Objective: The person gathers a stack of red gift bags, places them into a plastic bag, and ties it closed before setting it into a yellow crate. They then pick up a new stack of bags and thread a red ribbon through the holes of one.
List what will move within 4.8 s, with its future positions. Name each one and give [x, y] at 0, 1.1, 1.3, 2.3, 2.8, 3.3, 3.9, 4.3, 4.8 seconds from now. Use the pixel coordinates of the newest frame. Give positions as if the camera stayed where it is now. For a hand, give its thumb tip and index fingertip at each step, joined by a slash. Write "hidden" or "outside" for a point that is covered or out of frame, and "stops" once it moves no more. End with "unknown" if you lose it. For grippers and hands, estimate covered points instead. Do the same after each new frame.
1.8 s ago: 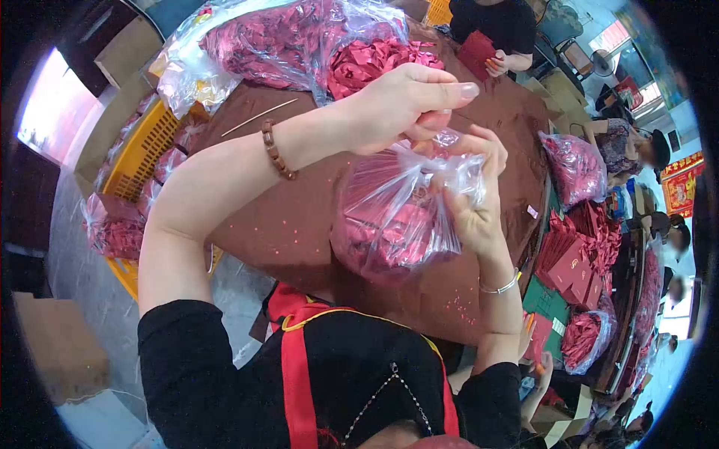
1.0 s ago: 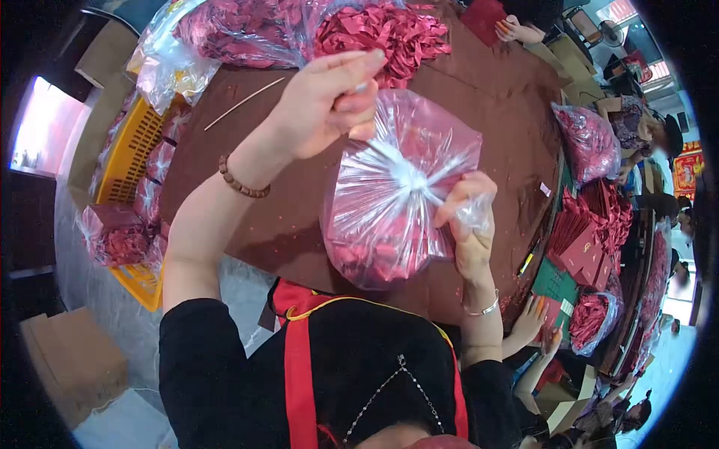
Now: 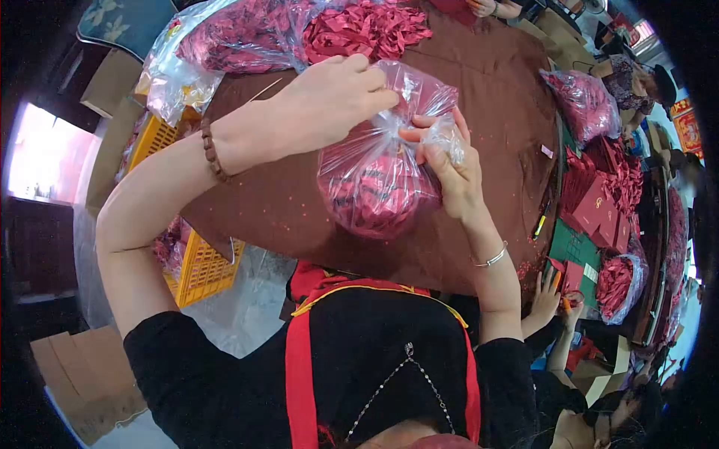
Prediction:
clear plastic bag of red gift bags: [384, 157] [386, 189] [398, 200] [401, 195] [412, 199] [422, 201] [412, 211] [415, 214] [412, 218]
left hand: [355, 108]/[390, 97] [398, 118]/[361, 147] [396, 229]/[357, 192] [384, 226]/[363, 211] [390, 249]/[356, 227] [449, 274]/[449, 230] [402, 205]/[403, 199] [389, 242]/[392, 231] [410, 209]/[414, 202]
right hand: [427, 147]/[404, 136] [457, 225]/[442, 217] [460, 258]/[452, 244] [434, 251]/[412, 236] [420, 241]/[426, 226] [423, 237]/[417, 217] [419, 224]/[430, 219] [425, 235]/[446, 233] [431, 222]/[437, 212]

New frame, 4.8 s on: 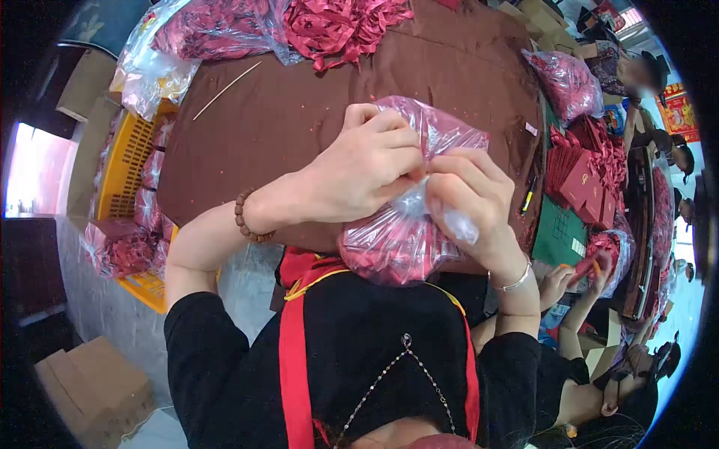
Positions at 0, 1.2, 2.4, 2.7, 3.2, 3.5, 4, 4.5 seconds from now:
clear plastic bag of red gift bags: [410, 193] [405, 198] [401, 171] [406, 174] [399, 169] stops
left hand: [407, 184]/[412, 176] [413, 174]/[421, 162] [368, 121]/[341, 136] [365, 92]/[363, 84] [404, 81]/[402, 91] [385, 63]/[402, 90] [413, 74]/[414, 79] [382, 78]/[379, 74]
right hand: [431, 196]/[437, 185] [441, 194]/[454, 193] [438, 186]/[444, 173] [492, 158]/[483, 150] [465, 148]/[474, 143] [452, 143]/[465, 135] [457, 136]/[470, 124] [478, 164]/[480, 152]

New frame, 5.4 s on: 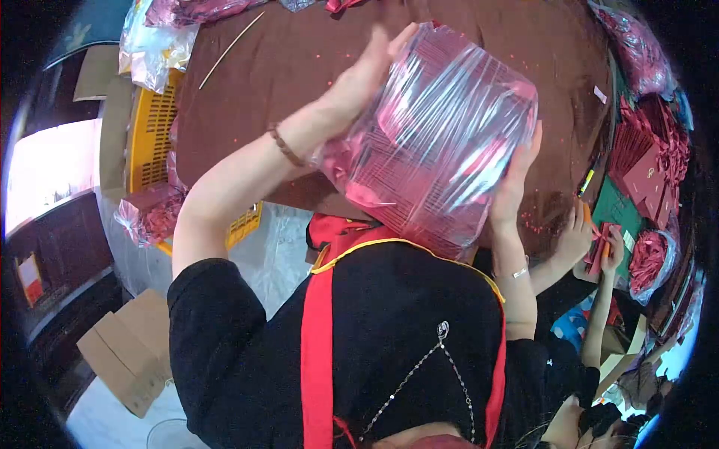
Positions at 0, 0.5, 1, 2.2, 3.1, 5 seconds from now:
clear plastic bag of red gift bags: [433, 137] [440, 134] [435, 138] [447, 120] [441, 124] [440, 128]
left hand: [377, 23]/[418, 33] [395, 64]/[391, 37] [371, 161]/[383, 127] [417, 35]/[412, 22] [367, 0]/[390, 14] [351, 100]/[377, 102]
right hand: [526, 142]/[535, 122] [522, 136]/[529, 113] [512, 171]/[499, 154] [511, 78]/[520, 62] [552, 83]/[534, 63] [504, 185]/[510, 155]

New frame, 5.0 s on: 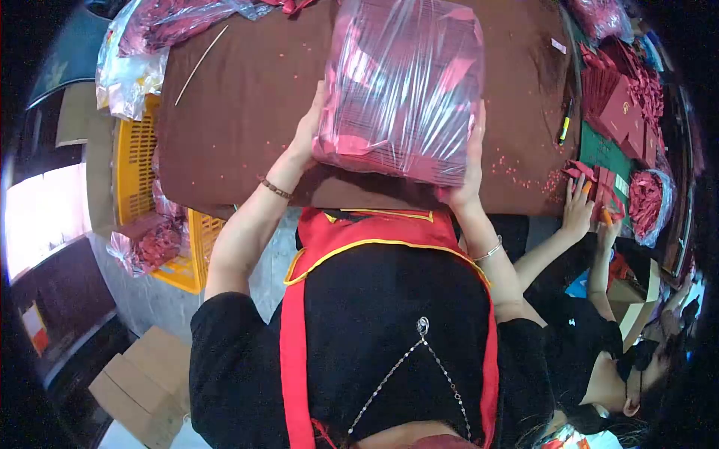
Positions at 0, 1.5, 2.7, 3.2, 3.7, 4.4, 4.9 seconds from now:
clear plastic bag of red gift bags: [402, 90] hidden hidden hidden [372, 80] [287, 85] [286, 85]
thin wooden stick: [200, 63] [198, 64] [264, 134] [283, 85] [247, 134] [297, 190] [284, 178]
left hand: [313, 81]/[340, 84] [213, 60]/[198, 50] [277, 130]/[277, 127] [295, 81]/[300, 77] [242, 127]/[246, 130] [291, 214]/[290, 189] [279, 193]/[282, 172]

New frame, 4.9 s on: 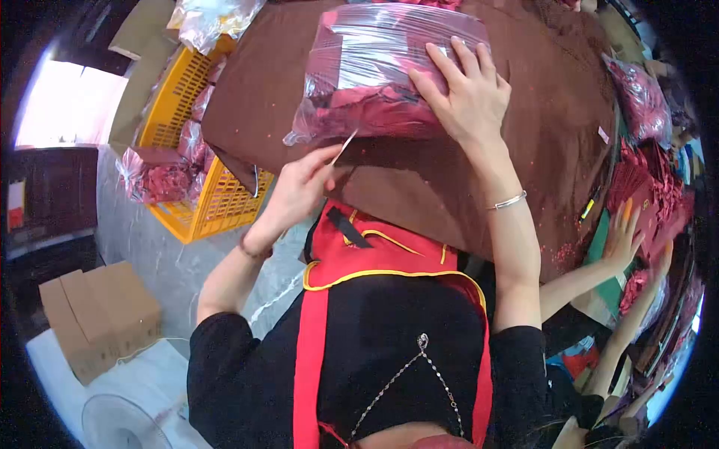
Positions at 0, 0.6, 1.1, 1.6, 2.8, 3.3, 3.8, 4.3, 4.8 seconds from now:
clear plastic bag of red gift bags: [384, 73] [389, 75] [405, 77] [406, 72] [446, 99] [438, 97] [450, 104] [469, 78] [461, 89]
thin wooden stick: [335, 159] [394, 150] [286, 36] hidden [309, 34] stops
left hand: [329, 169]/[339, 151] [389, 160]/[404, 142] [285, 40]/[286, 30] outside/[377, 4] [428, 122]/[427, 34] [401, 33]/[414, 41] [390, 22]/[420, 41] [343, 17]/[364, 7] [489, 40]/[514, 48]
right hand: [415, 77]/[434, 49] [414, 80]/[438, 48] [476, 146]/[493, 132] [468, 127]/[485, 117] [455, 137]/[508, 101] [514, 96]/[513, 92] [526, 107]/[522, 96] [558, 106]/[544, 93] [550, 133]/[519, 113]

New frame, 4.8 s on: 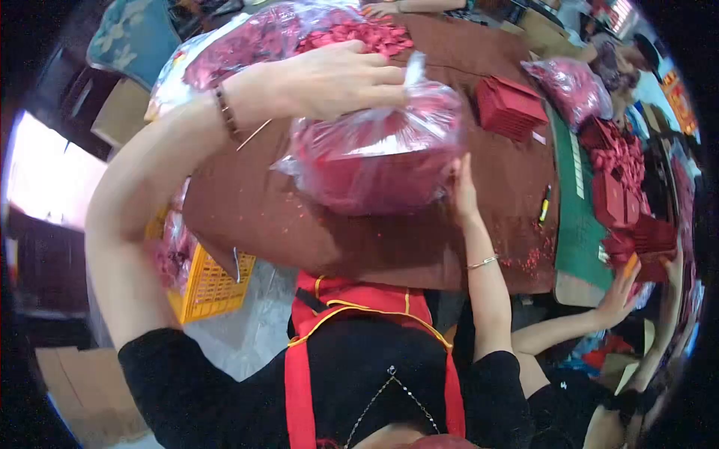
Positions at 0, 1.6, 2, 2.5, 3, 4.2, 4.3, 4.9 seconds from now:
clear plastic bag of red gift bags: [376, 146] hidden [142, 215] [155, 229] [161, 230] [155, 223] stops
thin wooden stick: [254, 134] [254, 134] [254, 134] [254, 134] [254, 134] [293, 95] [321, 80] [321, 80]

